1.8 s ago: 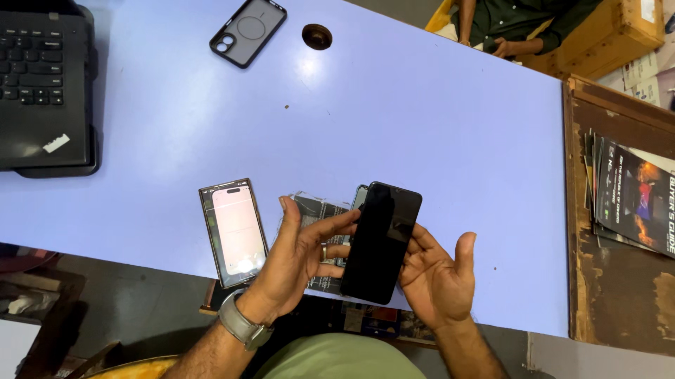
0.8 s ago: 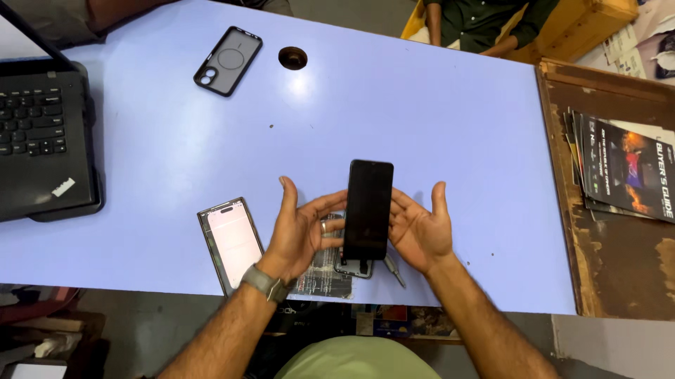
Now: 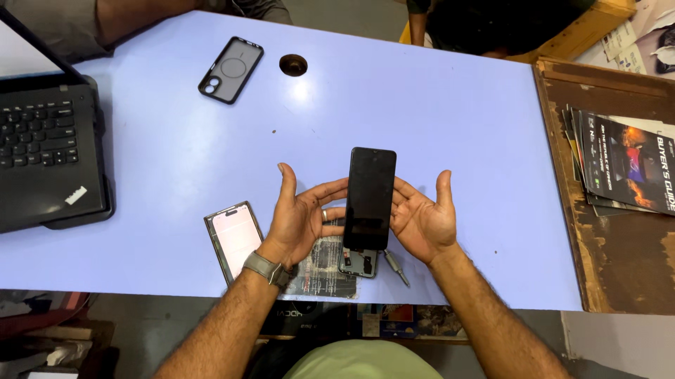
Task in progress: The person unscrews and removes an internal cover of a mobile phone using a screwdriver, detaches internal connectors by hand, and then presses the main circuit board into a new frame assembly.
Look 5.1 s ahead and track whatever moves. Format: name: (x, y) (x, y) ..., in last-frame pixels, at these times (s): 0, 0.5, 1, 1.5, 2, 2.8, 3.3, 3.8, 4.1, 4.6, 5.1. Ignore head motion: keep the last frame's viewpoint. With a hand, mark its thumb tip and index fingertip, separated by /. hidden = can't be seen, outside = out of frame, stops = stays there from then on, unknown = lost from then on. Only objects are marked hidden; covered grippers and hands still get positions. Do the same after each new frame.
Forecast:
black smartphone with exposed back: (369, 199) (370, 199) (339, 221) (349, 246) (350, 245) (353, 249) (352, 251) (361, 258) (361, 261) (356, 271) (354, 272)
left hand: (284, 167)/(351, 183) (281, 167)/(353, 184) (309, 183)/(353, 186) (301, 197)/(376, 206) (304, 196)/(377, 206) (318, 199)/(379, 216) (317, 199)/(374, 221) (328, 201)/(389, 222) (340, 208)/(384, 234) (325, 212)/(379, 228) (330, 217)/(383, 242)
right hand: (450, 171)/(378, 176) (452, 172)/(377, 176) (395, 215)/(370, 189) (364, 228)/(368, 219) (364, 230)/(366, 224) (357, 238)/(357, 228) (356, 240)/(359, 234) (370, 255)/(360, 231) (368, 270)/(361, 241) (371, 256)/(375, 225) (367, 255)/(369, 233)

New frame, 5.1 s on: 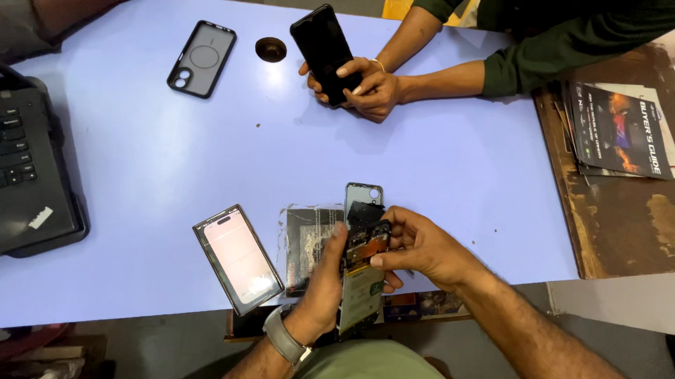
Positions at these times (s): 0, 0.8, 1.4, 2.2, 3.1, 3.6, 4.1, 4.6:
black smartphone with exposed back: (363, 280) (358, 278) (382, 237) (362, 253) (386, 280) (391, 276) (398, 278) (402, 279)
left hand: (333, 228)/(390, 245) (333, 223)/(388, 244) (351, 209)/(344, 192) (328, 227)/(334, 230) (376, 233)/(373, 243) (380, 229)/(378, 239) (397, 230)/(393, 234) (400, 231)/(396, 237)
right hand: (375, 261)/(373, 236) (380, 258)/(372, 228) (393, 270)/(382, 233) (380, 265)/(377, 244) (402, 265)/(400, 274) (404, 263)/(403, 273) (416, 262)/(419, 270) (428, 264)/(428, 269)

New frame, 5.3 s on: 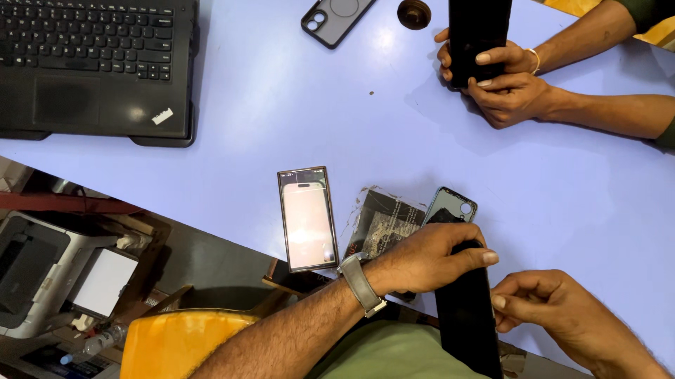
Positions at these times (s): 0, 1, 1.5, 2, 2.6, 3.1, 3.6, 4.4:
black smartphone with exposed back: (465, 305) (462, 307) (464, 310) (462, 307) (460, 308) (466, 277) (460, 190) (472, 173)
left hand: (494, 259)/(480, 262) (491, 259)/(475, 264) (491, 258)/(477, 264) (492, 257)/(477, 263) (490, 259)/(476, 265) (481, 221)/(471, 227) (430, 138)/(430, 161) (440, 116)/(441, 136)
right hand: (495, 297)/(494, 304) (495, 300)/(488, 309) (496, 301)/(485, 306) (494, 300)/(485, 304) (494, 302)/(484, 306) (499, 273)/(478, 271) (504, 201)/(485, 201) (517, 184)/(497, 180)

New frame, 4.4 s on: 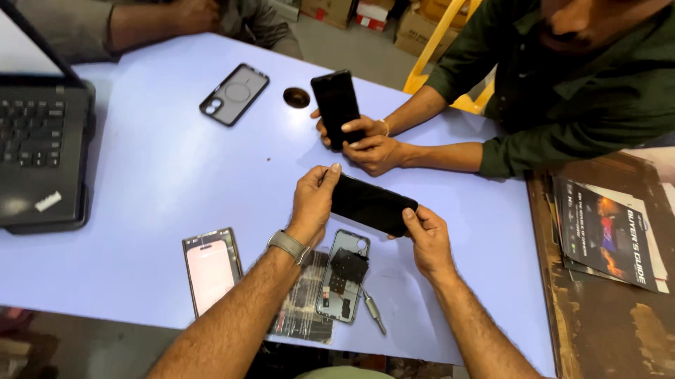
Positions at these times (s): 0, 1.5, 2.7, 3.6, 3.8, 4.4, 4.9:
black smartphone with exposed back: (372, 206) (666, 185) (638, 198) (631, 202) (626, 202) (571, 202) (563, 205)
left hand: (337, 165)/(342, 180) outside/(640, 76) (621, 6)/(610, 90) (609, 19)/(581, 117) (598, 21)/(583, 111) (481, 72)/(491, 136) (463, 80)/(479, 130)
right hand: (407, 209)/(393, 209) outside outside outside/(667, 196) outside/(665, 194) outside/(632, 185) outside/(634, 192)

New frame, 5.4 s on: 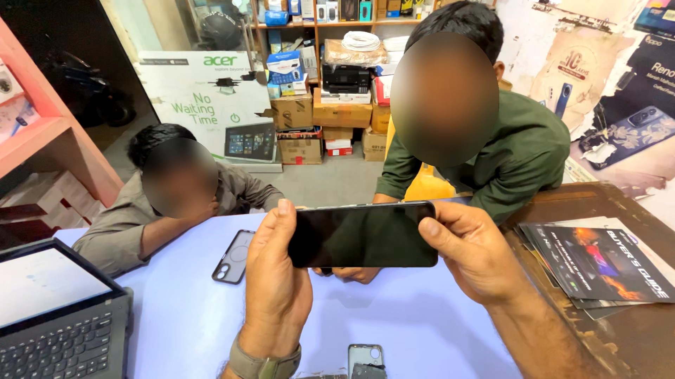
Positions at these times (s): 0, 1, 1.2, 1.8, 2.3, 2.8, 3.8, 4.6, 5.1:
black smartphone with exposed back: (362, 236) (373, 247) (375, 266) (391, 292) (389, 291) (385, 304) (365, 357) outside outside
left hand: (280, 206)/(299, 216) (294, 237)/(310, 245) (303, 252)/(317, 260) (323, 277)/(334, 285) (322, 275)/(334, 283) (324, 279)/(337, 292) (312, 331)/(373, 311) (331, 338)/(383, 335) (335, 341)/(385, 338)
right hand: (428, 223)/(404, 220) (427, 248)/(415, 238) (428, 265)/(416, 255) (443, 296)/(437, 285) (440, 292)/(432, 282) (432, 297)/(417, 293) outside (388, 354)/(391, 345) (381, 360)/(378, 347)

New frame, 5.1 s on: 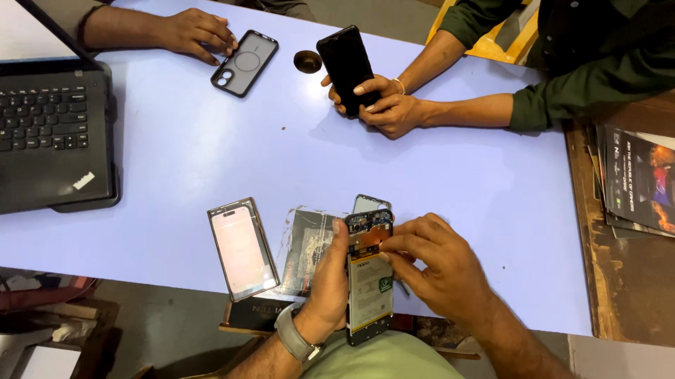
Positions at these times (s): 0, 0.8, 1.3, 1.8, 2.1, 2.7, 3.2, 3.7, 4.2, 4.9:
left hand: (335, 226)/(388, 234) (349, 222)/(393, 238) (344, 225)/(387, 239) (345, 231)/(391, 245) (339, 231)/(387, 241) (338, 230)/(385, 239) (349, 233)/(394, 249) (338, 226)/(394, 239) (336, 225)/(394, 238) (341, 223)/(399, 229)
right hand: (385, 259)/(386, 247) (387, 260)/(391, 249) (373, 263)/(371, 247) (373, 267)/(371, 254) (367, 267)/(366, 253) (366, 267)/(371, 251) (375, 268)/(380, 261) (372, 277)/(378, 249) (372, 277)/(377, 253) (380, 282)/(375, 254)

